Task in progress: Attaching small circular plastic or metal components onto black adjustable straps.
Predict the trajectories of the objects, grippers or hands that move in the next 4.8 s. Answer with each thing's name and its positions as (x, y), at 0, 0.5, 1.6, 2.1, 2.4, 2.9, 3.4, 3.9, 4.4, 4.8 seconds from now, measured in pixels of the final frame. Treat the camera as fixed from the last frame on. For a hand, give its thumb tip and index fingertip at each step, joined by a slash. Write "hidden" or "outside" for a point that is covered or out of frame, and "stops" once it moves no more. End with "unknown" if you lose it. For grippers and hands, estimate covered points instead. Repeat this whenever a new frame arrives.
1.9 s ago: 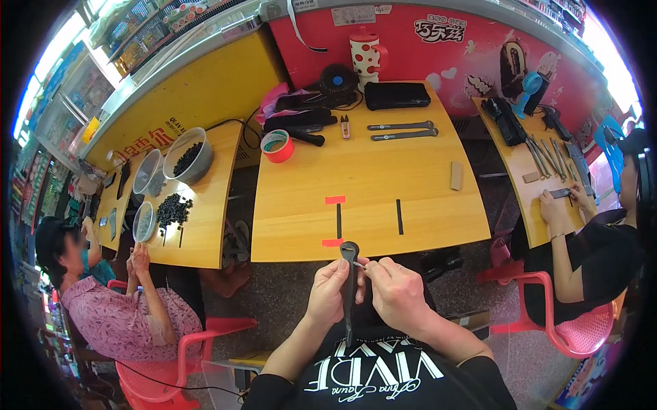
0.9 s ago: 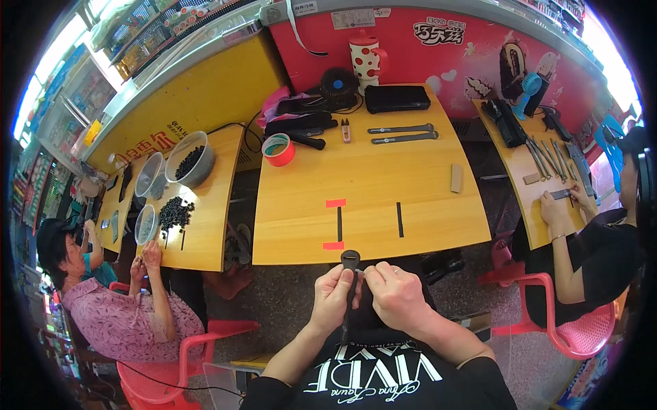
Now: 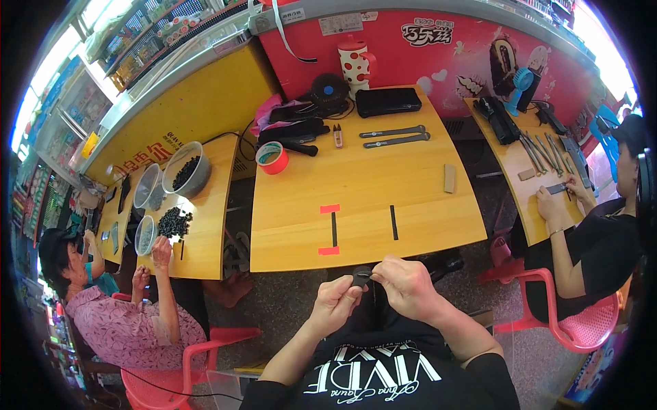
stack of black straps: (360, 279) (363, 285) (355, 318) (360, 320) (362, 317) (358, 325) (359, 325) (360, 325) (356, 329) (353, 332)
left hand: (361, 285)/(365, 289) (358, 291)/(353, 292) (368, 286)/(383, 289) (362, 285)/(373, 283) (365, 287)/(373, 281) (361, 308)/(370, 301) (296, 294)/(307, 299) (358, 336)/(368, 318) (362, 342)/(362, 329) (344, 338)/(343, 324)
right hand: (378, 278)/(378, 275) (381, 283)/(387, 280) (374, 293)/(389, 292) (374, 298)/(389, 299) (378, 299)/(394, 305) (372, 313)/(381, 304) (379, 356)/(389, 345) (372, 330)/(387, 321) (373, 335)/(387, 326) (391, 342)/(398, 335)

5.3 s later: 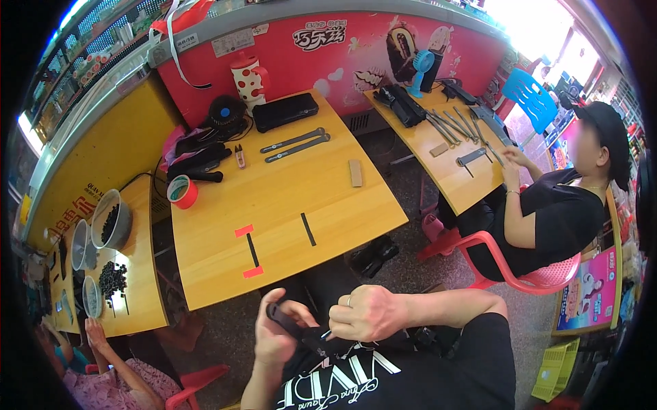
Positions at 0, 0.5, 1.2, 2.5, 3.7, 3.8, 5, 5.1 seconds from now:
stack of black straps: (291, 326) (254, 288) (163, 271) (230, 269) (245, 210) (250, 206) (208, 197) (184, 235)
black strap with white logo: hidden hidden (245, 324) (303, 262) (304, 167) (306, 164) (301, 157) (301, 157)
small thin metal tool: (326, 334) hidden hidden hidden (347, 140) (341, 142) hidden hidden
left hand: (290, 335)/(286, 293) (268, 275)/(272, 272) (160, 252)/(170, 256) (254, 260)/(254, 268) (268, 178)/(265, 185) (270, 173)/(267, 178) (222, 157)/(222, 162) (193, 191)/(199, 191)
right hand: (337, 336)/(345, 324) (335, 301)/(335, 280) (328, 357)/(331, 357) (367, 245)/(372, 242) (344, 150)/(351, 158) (338, 150)/(348, 157) (350, 163)/(358, 159) (358, 184)/(363, 173)

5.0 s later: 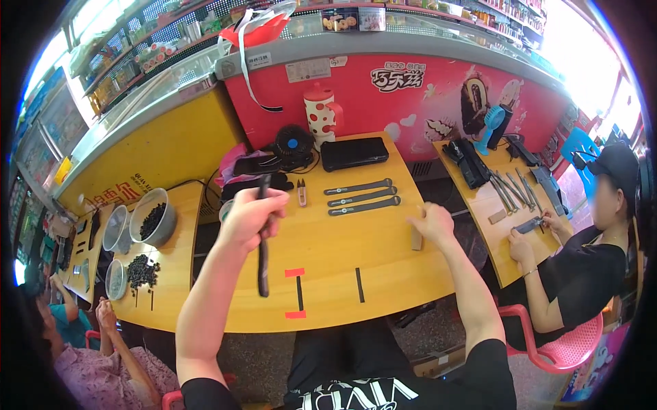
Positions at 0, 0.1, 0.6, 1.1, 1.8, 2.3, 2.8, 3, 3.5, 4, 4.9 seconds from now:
stack of black straps: (264, 238) (235, 279) (327, 369) (319, 375) (321, 375) (321, 377) (324, 370) (325, 368) (328, 365) (334, 355) (328, 376)
small brown rectangular block: (417, 237) (418, 233) (426, 284) stops
left hand: (285, 200)/(284, 204) (252, 237)/(257, 237) (319, 345)/(343, 341) (310, 350)/(331, 348) (312, 352)/(334, 350) (316, 354)/(333, 353) (324, 358)/(335, 359) (325, 360)/(337, 361) (328, 359)/(339, 359) (334, 355)/(340, 355) (329, 371)/(346, 357)
right hand: (410, 218)/(418, 215) (414, 242)/(421, 231) (385, 322)/(383, 320) (346, 368)/(339, 364) (353, 367)/(342, 356) (350, 370)/(344, 359) (356, 362)/(347, 354) (359, 363)/(354, 356) (351, 352)/(348, 350) (343, 360)/(352, 355) (349, 365)/(361, 360)

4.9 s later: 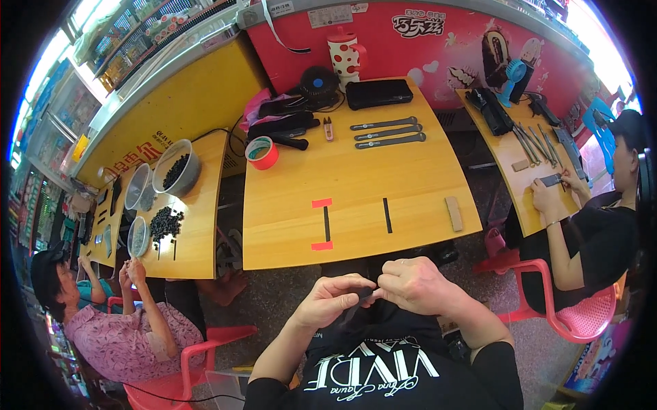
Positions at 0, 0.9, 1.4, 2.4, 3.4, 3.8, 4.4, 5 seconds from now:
stack of black straps: (355, 305) (359, 318) (360, 321) (358, 320) hidden hidden (363, 209) (348, 215)
black strap with white logo: hidden hidden hidden hidden (390, 252) (399, 203) (396, 158) (391, 153)
left hand: (357, 298)/(374, 284) (355, 302)/(370, 291) (348, 305)/(349, 304) (355, 304)/(360, 310) (384, 305)/(384, 295) (379, 233)/(385, 225) (364, 157)/(365, 162) (344, 151)/(345, 154)
right hand: (378, 293)/(390, 288) (368, 301)/(385, 294) (371, 319)/(392, 313) (375, 323)/(386, 319) (438, 229)/(451, 238) (455, 194)/(467, 204) (424, 155)/(433, 159) (438, 145)/(443, 143)

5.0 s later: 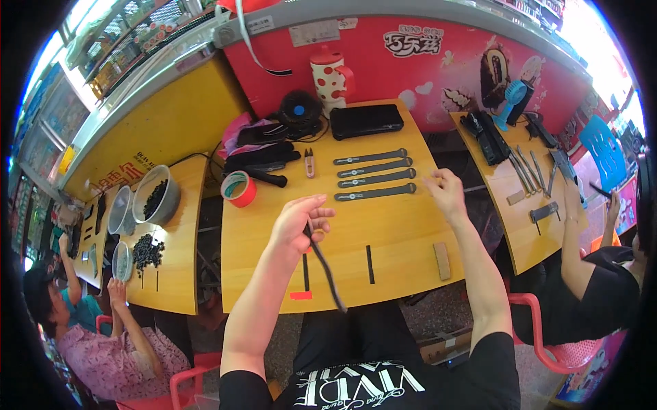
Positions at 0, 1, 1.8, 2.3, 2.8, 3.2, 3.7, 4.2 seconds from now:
stack of black straps: (324, 264) (314, 341) (324, 350) (325, 353) (328, 342) (333, 336) stops
small thin metal tool: hidden (337, 331) (337, 324) (338, 324) (338, 321) (345, 322) (353, 318) (358, 322)
left hand: (319, 196)/(321, 196) (297, 307)/(315, 308) (315, 319)/(331, 321) (323, 325)/(334, 325) (331, 325)/(337, 326) (334, 326)/(343, 329) (338, 324)/(345, 327) (338, 326)/(347, 324)
right hand: (425, 180)/(430, 178) (344, 342)/(342, 333) (352, 337)/(345, 329) (352, 341)/(349, 321) (350, 336)/(342, 319) (358, 333)/(349, 318) (369, 331)/(364, 317) (375, 330)/(369, 323)

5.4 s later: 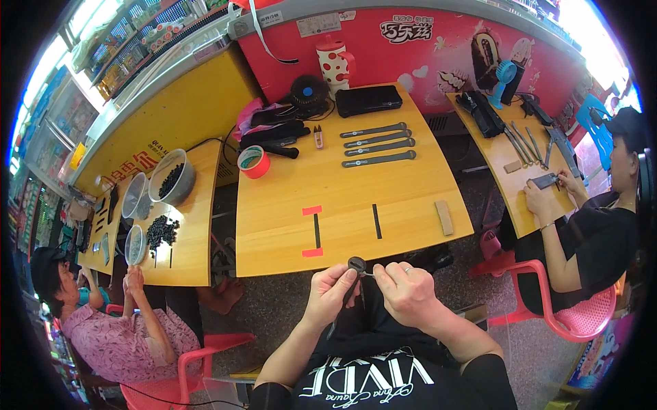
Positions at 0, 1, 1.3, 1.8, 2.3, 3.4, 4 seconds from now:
stack of black straps: (346, 294) (364, 278) (364, 286) (358, 315) (355, 329) (376, 329) (345, 293)
left hand: (353, 271)/(361, 277) (366, 280)/(365, 279) (364, 291)/(369, 284) (360, 293)/(369, 285) (364, 306)/(375, 286) (364, 320)/(362, 309) (284, 253)/(298, 254)
right hand: (385, 286)/(382, 269) (376, 282)/(380, 278) (376, 282)/(383, 286) (375, 295)/(386, 292) (376, 297)/(389, 296) (371, 315)/(390, 306) (394, 308)/(412, 297)

